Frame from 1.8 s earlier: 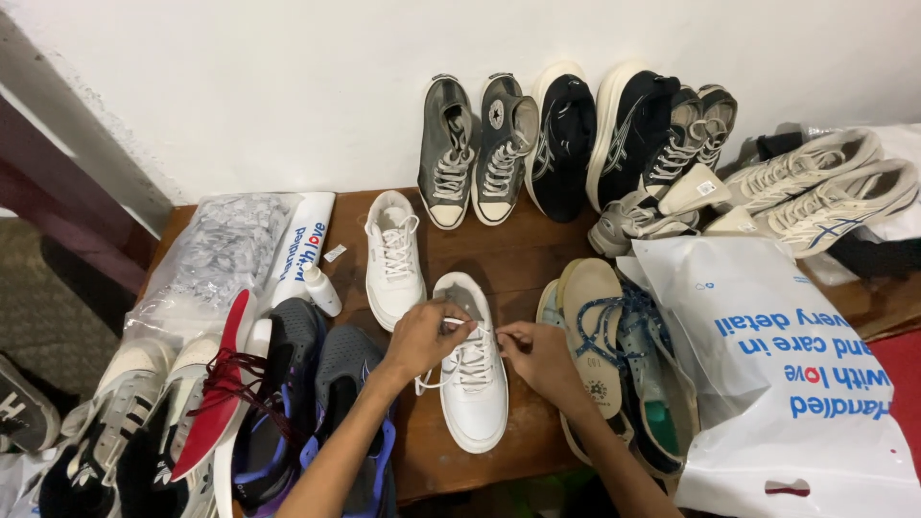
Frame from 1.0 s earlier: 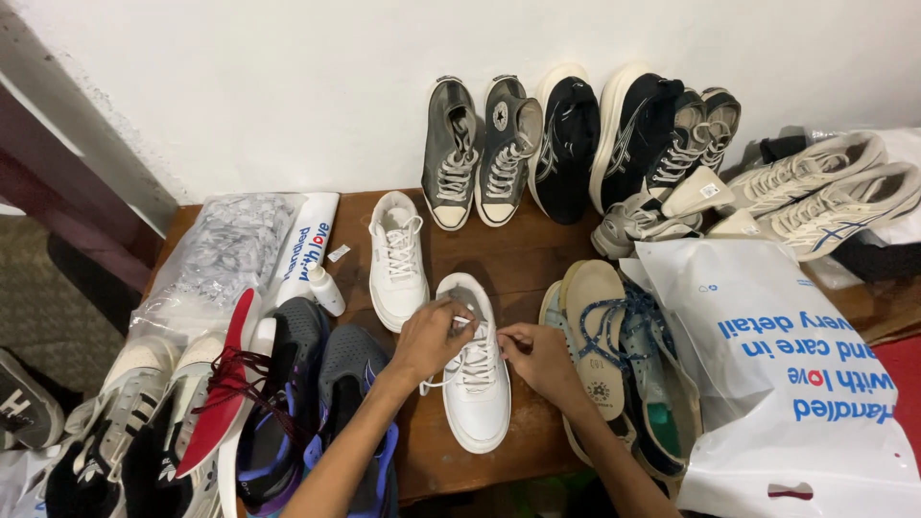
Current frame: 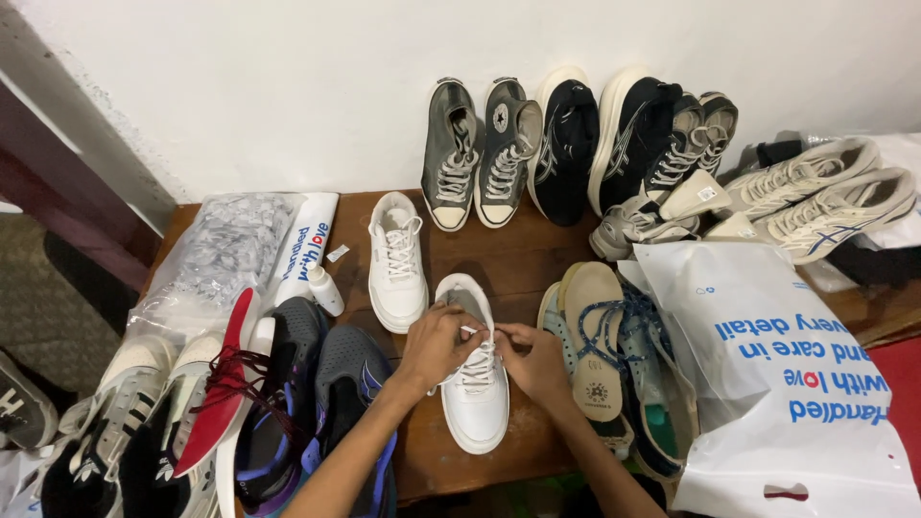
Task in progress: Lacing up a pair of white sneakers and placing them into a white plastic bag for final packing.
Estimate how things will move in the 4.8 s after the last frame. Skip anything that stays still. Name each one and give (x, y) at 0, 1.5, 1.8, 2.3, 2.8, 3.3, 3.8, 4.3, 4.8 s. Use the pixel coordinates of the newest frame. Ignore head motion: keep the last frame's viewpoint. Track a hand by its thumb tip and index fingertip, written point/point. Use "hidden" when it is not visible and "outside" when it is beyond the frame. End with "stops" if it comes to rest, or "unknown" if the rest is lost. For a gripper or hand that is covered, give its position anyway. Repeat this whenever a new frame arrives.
left hand: (485, 337)/(485, 334) (463, 350)/(460, 338) (456, 326)/(464, 320) (468, 327)/(459, 327) (472, 327)/(463, 336) (477, 349)/(477, 337) (486, 336)/(481, 335) (478, 342)/(470, 343) (473, 303)/(463, 328)
right hand: (495, 332)/(496, 327) (506, 342)/(502, 329) (513, 322)/(508, 327) (518, 326)/(515, 332) (520, 327)/(517, 334) (518, 326)/(515, 330) (513, 333)/(511, 312) (505, 341)/(486, 317) (509, 339)/(488, 321)

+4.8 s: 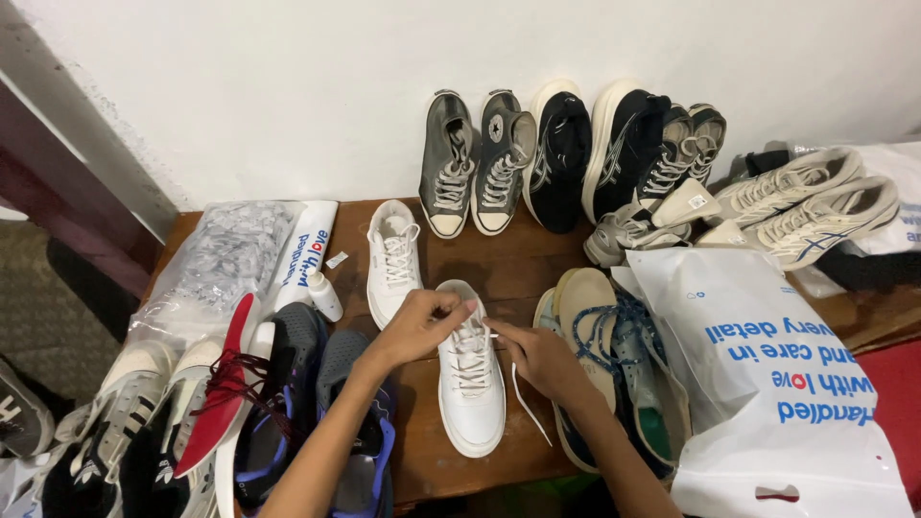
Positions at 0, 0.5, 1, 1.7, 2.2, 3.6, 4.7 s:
left hand: (469, 306)/(460, 331) (468, 314)/(453, 319) (465, 358)/(466, 332) (383, 328)/(393, 326) (365, 337)/(379, 331) (432, 349)/(438, 345) (440, 339)/(447, 323)
right hand: (505, 342)/(484, 324) (471, 351)/(459, 327) (467, 345)/(463, 341) (494, 339)/(489, 339) (486, 354)/(494, 372) (459, 348)/(451, 342) (457, 339)/(451, 338)

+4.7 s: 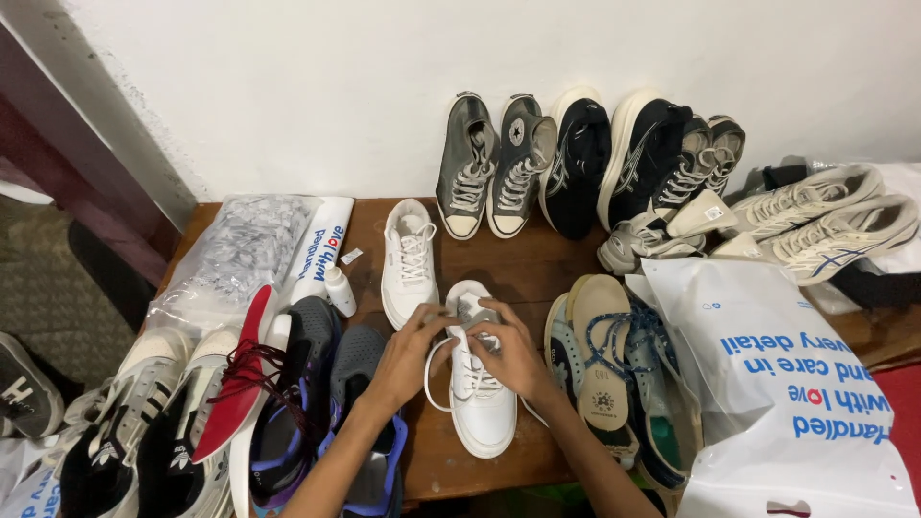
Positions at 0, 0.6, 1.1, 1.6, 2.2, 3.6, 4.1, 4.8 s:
left hand: (456, 338)/(463, 322) (442, 322)/(462, 328) (452, 330)/(465, 327) (472, 356)/(464, 330) (466, 355)/(458, 335) (461, 359)/(456, 330) (453, 346)/(456, 346) (465, 357)/(451, 355)
right hand: (471, 339)/(465, 337) (520, 312)/(518, 316) (524, 301)/(521, 302) (487, 336)/(481, 338) (536, 294)/(523, 297) (528, 286)/(524, 285) (484, 346)/(482, 331) (466, 359)/(468, 357)

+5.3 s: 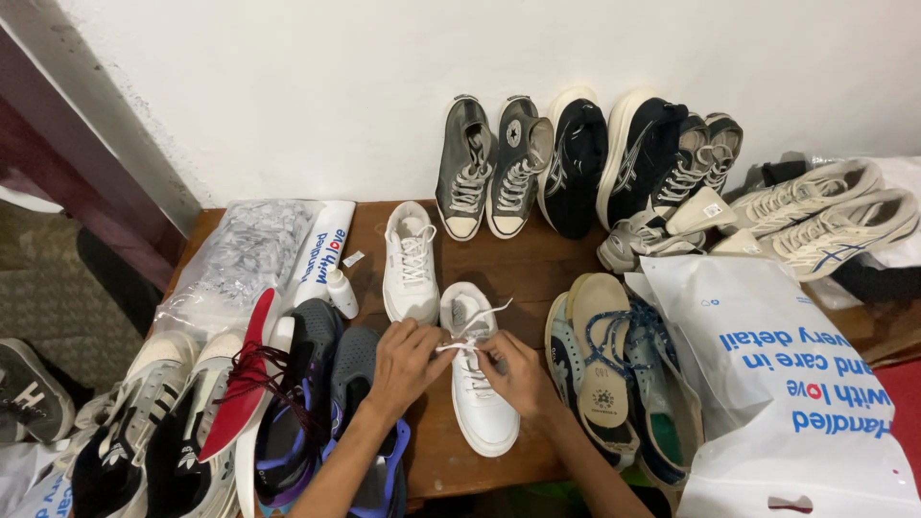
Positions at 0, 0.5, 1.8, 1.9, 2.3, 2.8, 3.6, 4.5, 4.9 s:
left hand: (452, 344)/(444, 349) (445, 341)/(434, 350) (443, 345)/(443, 335) (438, 338)/(434, 335) (429, 335)/(437, 331) (470, 344)/(467, 348) (446, 333)/(458, 327) (451, 347)/(450, 342) (372, 305)/(378, 308)
right hand: (476, 353)/(479, 353) (483, 349)/(489, 347) (493, 353)/(483, 343) (505, 332)/(498, 326) (528, 311)/(528, 302) (473, 359)/(467, 305) (476, 341)/(475, 342) (463, 341)/(457, 339) (497, 326)/(470, 318)

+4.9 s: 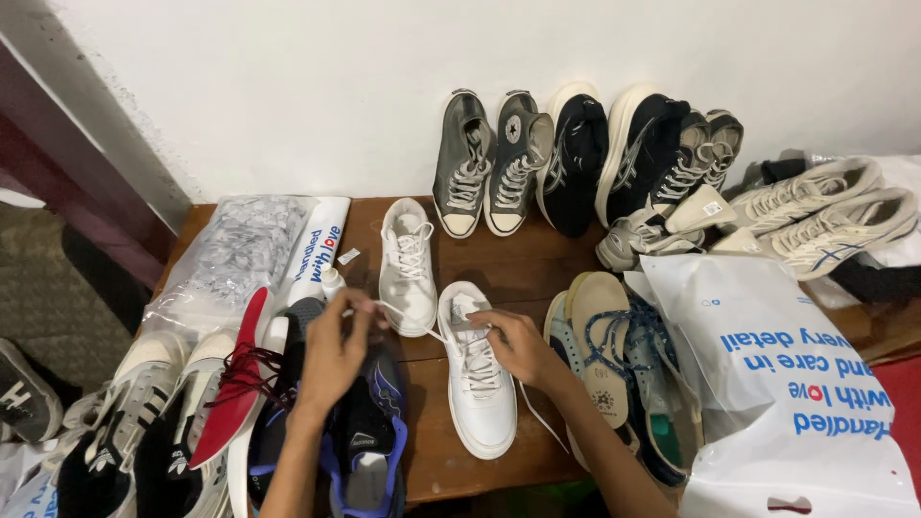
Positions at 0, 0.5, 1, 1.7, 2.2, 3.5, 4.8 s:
left hand: (368, 307)/(374, 310) (353, 302)/(344, 298) (413, 316)/(406, 339) (478, 191)/(512, 206) (465, 234)/(466, 223) (472, 311)/(478, 309) (488, 311)/(485, 310)
right hand: (496, 328)/(468, 319) (504, 345)/(504, 309) (542, 305)/(540, 331) (486, 283)/(484, 267) (480, 258)/(481, 244) (476, 321)/(477, 322) (491, 344)/(487, 336)

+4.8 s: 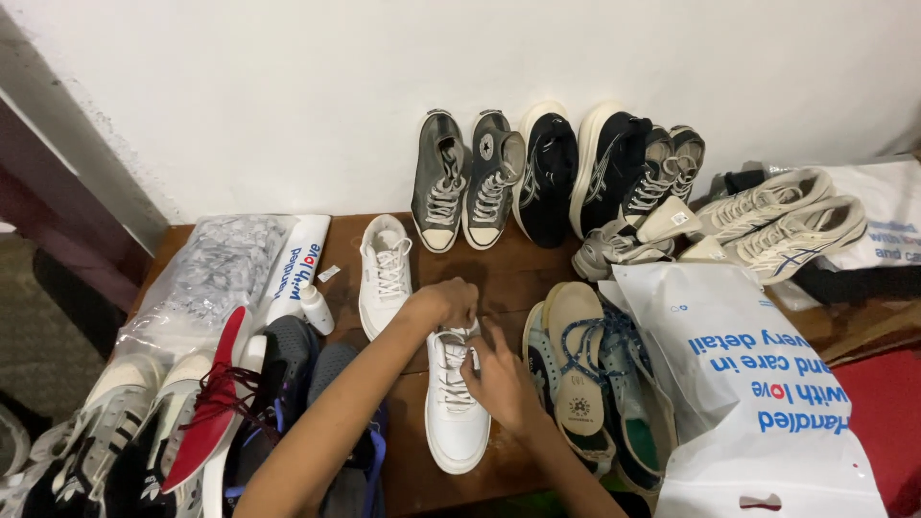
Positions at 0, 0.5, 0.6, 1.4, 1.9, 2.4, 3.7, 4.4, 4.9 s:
white sneaker: (456, 387) (458, 387) (458, 385) (458, 383) (456, 385) (457, 382) (445, 304) (449, 300) (451, 292)
white sneaker: (384, 278) (384, 278) (384, 278) (384, 278) (384, 278) (384, 278) (391, 286) (394, 299) (394, 299)
left hand: (469, 325)/(466, 324) (503, 347)/(479, 339) (498, 337)/(472, 333) (502, 330)/(459, 337) (468, 350)/(466, 345) (465, 364)/(467, 336) (417, 265)/(397, 265) (374, 227)/(364, 226) (292, 313)/(275, 307)
right hand: (471, 357)/(467, 349) (442, 423)/(500, 354) (443, 425)/(499, 362) (436, 436)/(496, 372) (436, 438)/(494, 372) (424, 442)/(495, 371) (430, 345)/(479, 289) (436, 333)/(480, 293) (396, 289)/(395, 261)

